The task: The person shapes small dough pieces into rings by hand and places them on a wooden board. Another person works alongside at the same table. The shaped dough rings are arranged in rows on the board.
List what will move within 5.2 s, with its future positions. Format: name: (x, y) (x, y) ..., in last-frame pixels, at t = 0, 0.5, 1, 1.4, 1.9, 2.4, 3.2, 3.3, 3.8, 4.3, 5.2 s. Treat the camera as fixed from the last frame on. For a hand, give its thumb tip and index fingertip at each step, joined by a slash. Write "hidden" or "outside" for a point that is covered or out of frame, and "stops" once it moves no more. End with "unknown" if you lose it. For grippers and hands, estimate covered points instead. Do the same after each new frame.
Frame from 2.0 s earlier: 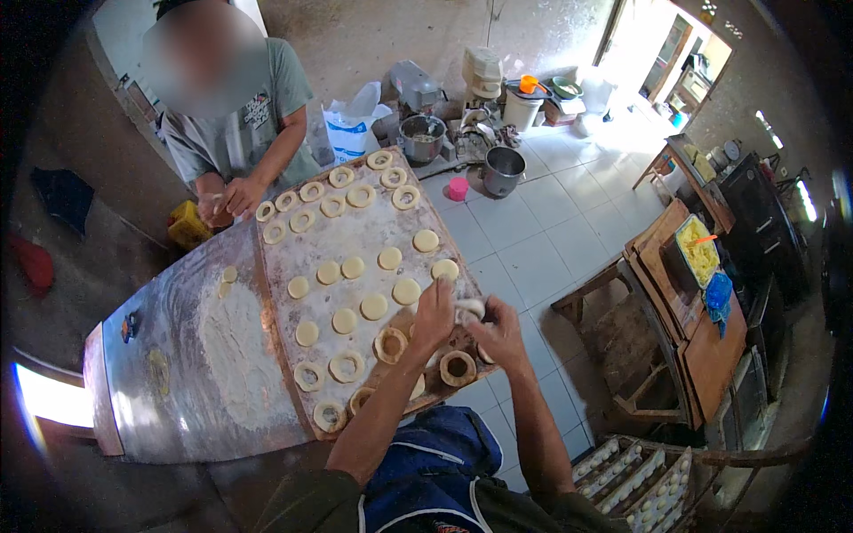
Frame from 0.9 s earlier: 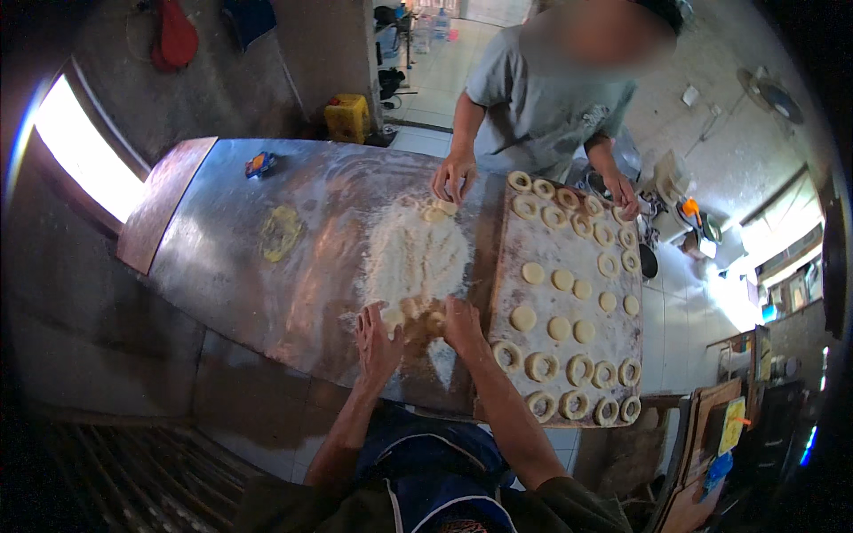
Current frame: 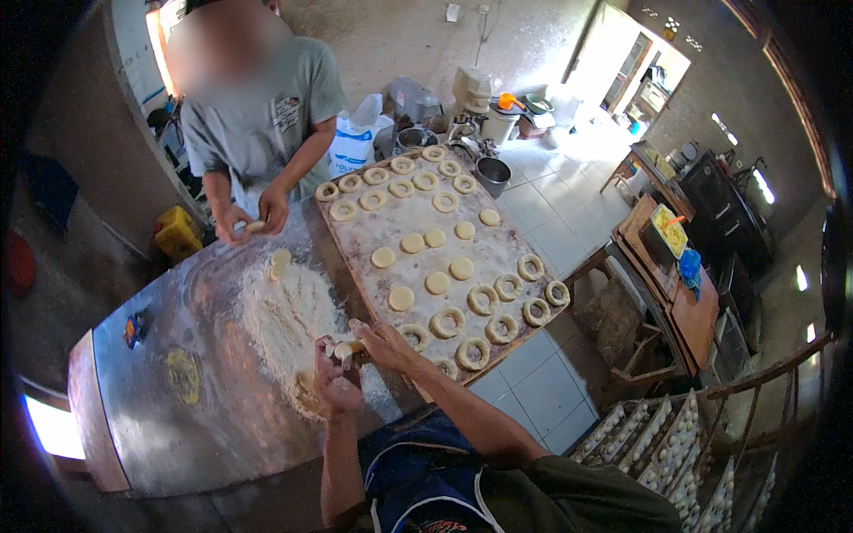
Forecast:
pale dough piece: (346, 350) (433, 284) (508, 265) (518, 249) stops
pale dough piece: (437, 282) (437, 282) (437, 282) (437, 282) (429, 282) (355, 336) (306, 362) stops
pale dough piece: (461, 268) (461, 268) (461, 268) (461, 268) (465, 268) (411, 303) (349, 359) (349, 356) (409, 306) (477, 271) (487, 254)
left hand: (343, 362)/(335, 341) (403, 285)/(416, 289) (489, 256)/(487, 268) (498, 240)/(491, 240) (434, 284)/(426, 271) (361, 338)/(342, 328) (345, 362)/(341, 352) (347, 362)/(340, 349) (396, 300)/(399, 304) (455, 260)/(458, 273) (475, 259)/(460, 249)
right hand: (355, 329)/(363, 343) (441, 273)/(444, 299) (516, 251)/(513, 271) (524, 245)/(520, 246) (474, 281)/(468, 263) (401, 314)/(407, 303) (359, 362)/(351, 336) (359, 357)/(347, 340) (404, 297)/(414, 315) (475, 264)/(478, 283) (506, 292)/(503, 267)

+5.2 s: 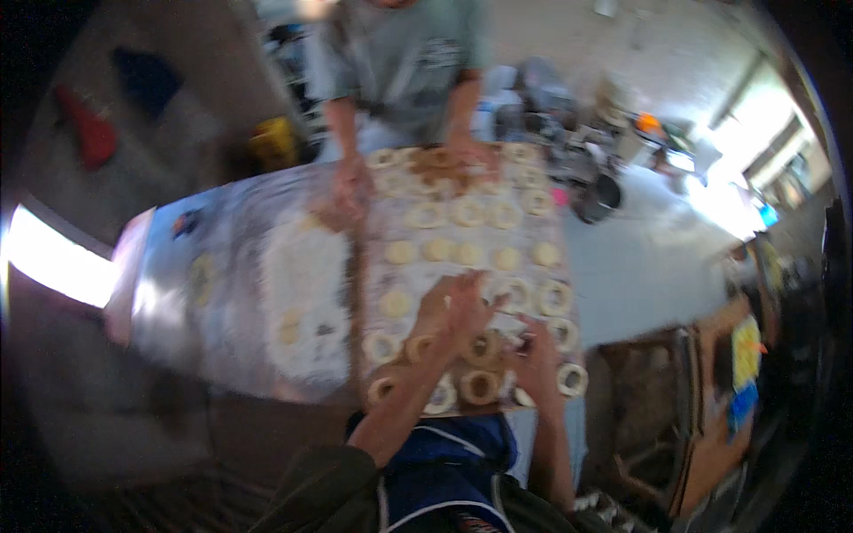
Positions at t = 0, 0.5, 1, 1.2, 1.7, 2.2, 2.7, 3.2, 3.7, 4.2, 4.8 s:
pale dough piece: (291, 320) (288, 317) (295, 329) (291, 332) (321, 338) (423, 329) (485, 327) (474, 323) (465, 301) stops
left hand: (496, 294)/(485, 275) (306, 326)/(296, 309) (295, 333)/(300, 326) (296, 339)/(299, 328) (302, 329)/(313, 317) (397, 304)/(411, 314) (478, 310)/(472, 311) (459, 314)/(453, 302) (461, 292)/(449, 281) (296, 339)/(287, 323) (284, 339)/(289, 333)
right hand: (506, 348)/(520, 319) (364, 355)/(357, 336) (310, 336)/(315, 320) (302, 339)/(311, 314) (360, 315)/(343, 325) (436, 312)/(435, 329) (485, 316)/(483, 329) (470, 327)/(474, 316) (482, 332)/(492, 307) (356, 362)/(353, 347) (290, 338)/(298, 313)

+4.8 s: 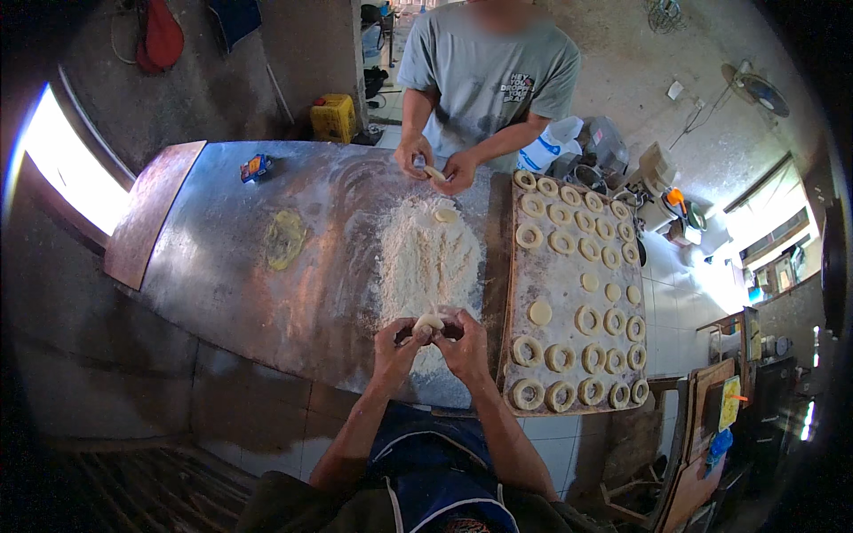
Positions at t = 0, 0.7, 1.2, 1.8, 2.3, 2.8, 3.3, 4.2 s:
pale dough piece: (428, 325) (480, 337) (548, 340) (574, 339) (561, 318) stops
pale dough piece: (540, 313) (540, 313) (540, 313) (540, 313) (519, 309) (425, 304) (456, 324) (520, 336)
left hand: (424, 331)/(425, 325) (459, 327)/(460, 320) (535, 317)/(541, 322) (571, 328)/(562, 325) (525, 316)/(521, 296) (434, 308)/(432, 289) (447, 329)/(449, 317) (513, 324)/(511, 326)
right hand: (430, 331)/(441, 306) (508, 313)/(481, 334) (569, 325)/(542, 345) (596, 328)/(574, 343) (564, 347)/(573, 323) (521, 353)/(524, 333) (452, 333)/(461, 311) (521, 328)/(521, 312)

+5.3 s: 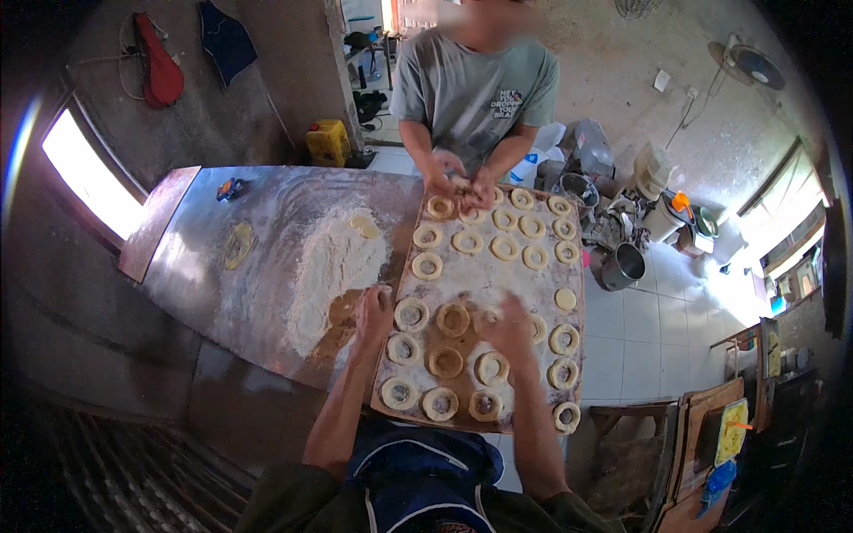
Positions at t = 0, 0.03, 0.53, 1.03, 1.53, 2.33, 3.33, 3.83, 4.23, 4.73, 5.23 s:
pale dough piece: (565, 300) (565, 300) (577, 292) (338, 310) (330, 309) (426, 320) (522, 332) (538, 320) (574, 284) (570, 298) (574, 297)
left hand: (388, 295)/(384, 287) (394, 297)/(389, 289) (396, 306)/(392, 291) (301, 321)/(301, 316) (336, 312)/(341, 305) (410, 315)/(415, 312) (505, 309)/(506, 325) (521, 304)/(525, 307) (547, 263)/(543, 257) (565, 292)/(559, 277) (530, 299)/(528, 282)
right hand: (482, 314)/(501, 291) (503, 308)/(521, 289) (572, 296)/(578, 290) (349, 308)/(354, 300) (342, 317)/(359, 295) (436, 302)/(431, 322) (537, 317)/(514, 337) (548, 308)/(535, 326) (575, 290)/(586, 283) (580, 313)/(584, 302) (577, 413)/(573, 409)

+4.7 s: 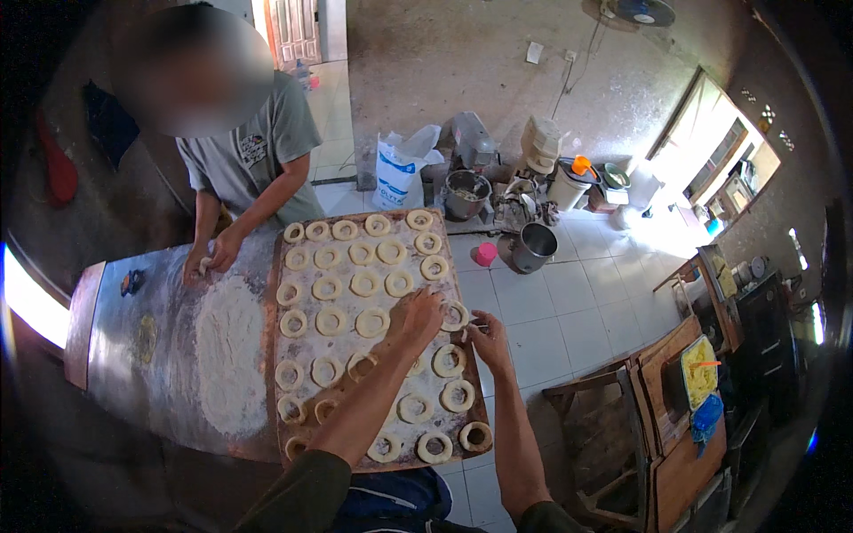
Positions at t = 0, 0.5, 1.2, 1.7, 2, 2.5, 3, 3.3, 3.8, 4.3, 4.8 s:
floured wooden board: (369, 329) (369, 329) (369, 329) (375, 336) (378, 336) (392, 335) (511, 451) outside hidden hidden hidden
left hand: (449, 310)/(439, 296) (401, 334)/(394, 318) (275, 439)/(278, 442) (273, 435)/(270, 433) (270, 425)/(266, 430) (266, 390)/(273, 379) (337, 367)/(369, 348) (402, 394)/(459, 380) unknown
right hand: (471, 327)/(474, 313) (502, 425)/(498, 421) (487, 389)/(487, 391) (487, 390)/(491, 389) (491, 386)/(491, 382) (476, 420)/(472, 409) outside unknown

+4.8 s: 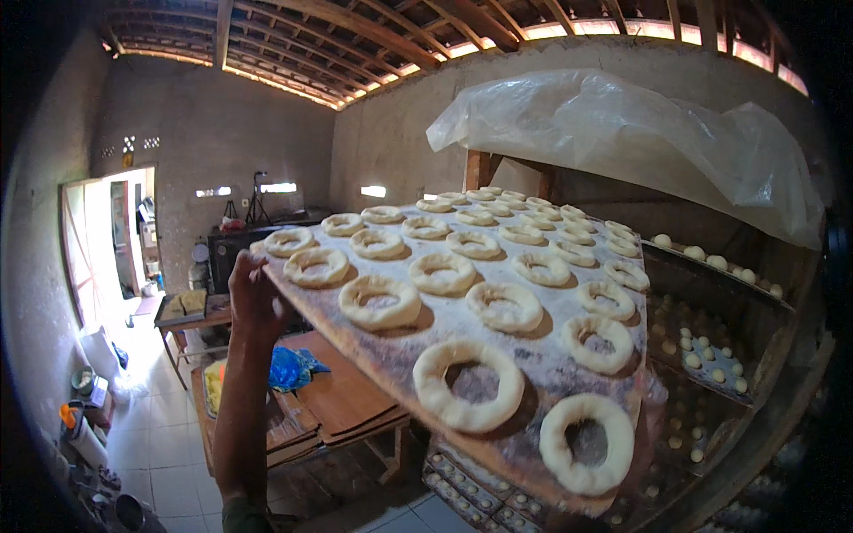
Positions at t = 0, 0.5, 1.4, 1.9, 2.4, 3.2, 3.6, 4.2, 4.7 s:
floured wooden board: (500, 249) (466, 260) (536, 240) (485, 238) hidden hidden hidden hidden hidden
left hand: (261, 251)/(293, 234) (395, 200)/(411, 202) (484, 192)/(488, 189) (471, 243)/(466, 241) outside unknown
right hand: (638, 371)/(624, 326) (661, 256)/(643, 236) (636, 224)/(637, 214) (609, 253)/(614, 249) outside/(366, 531) unknown

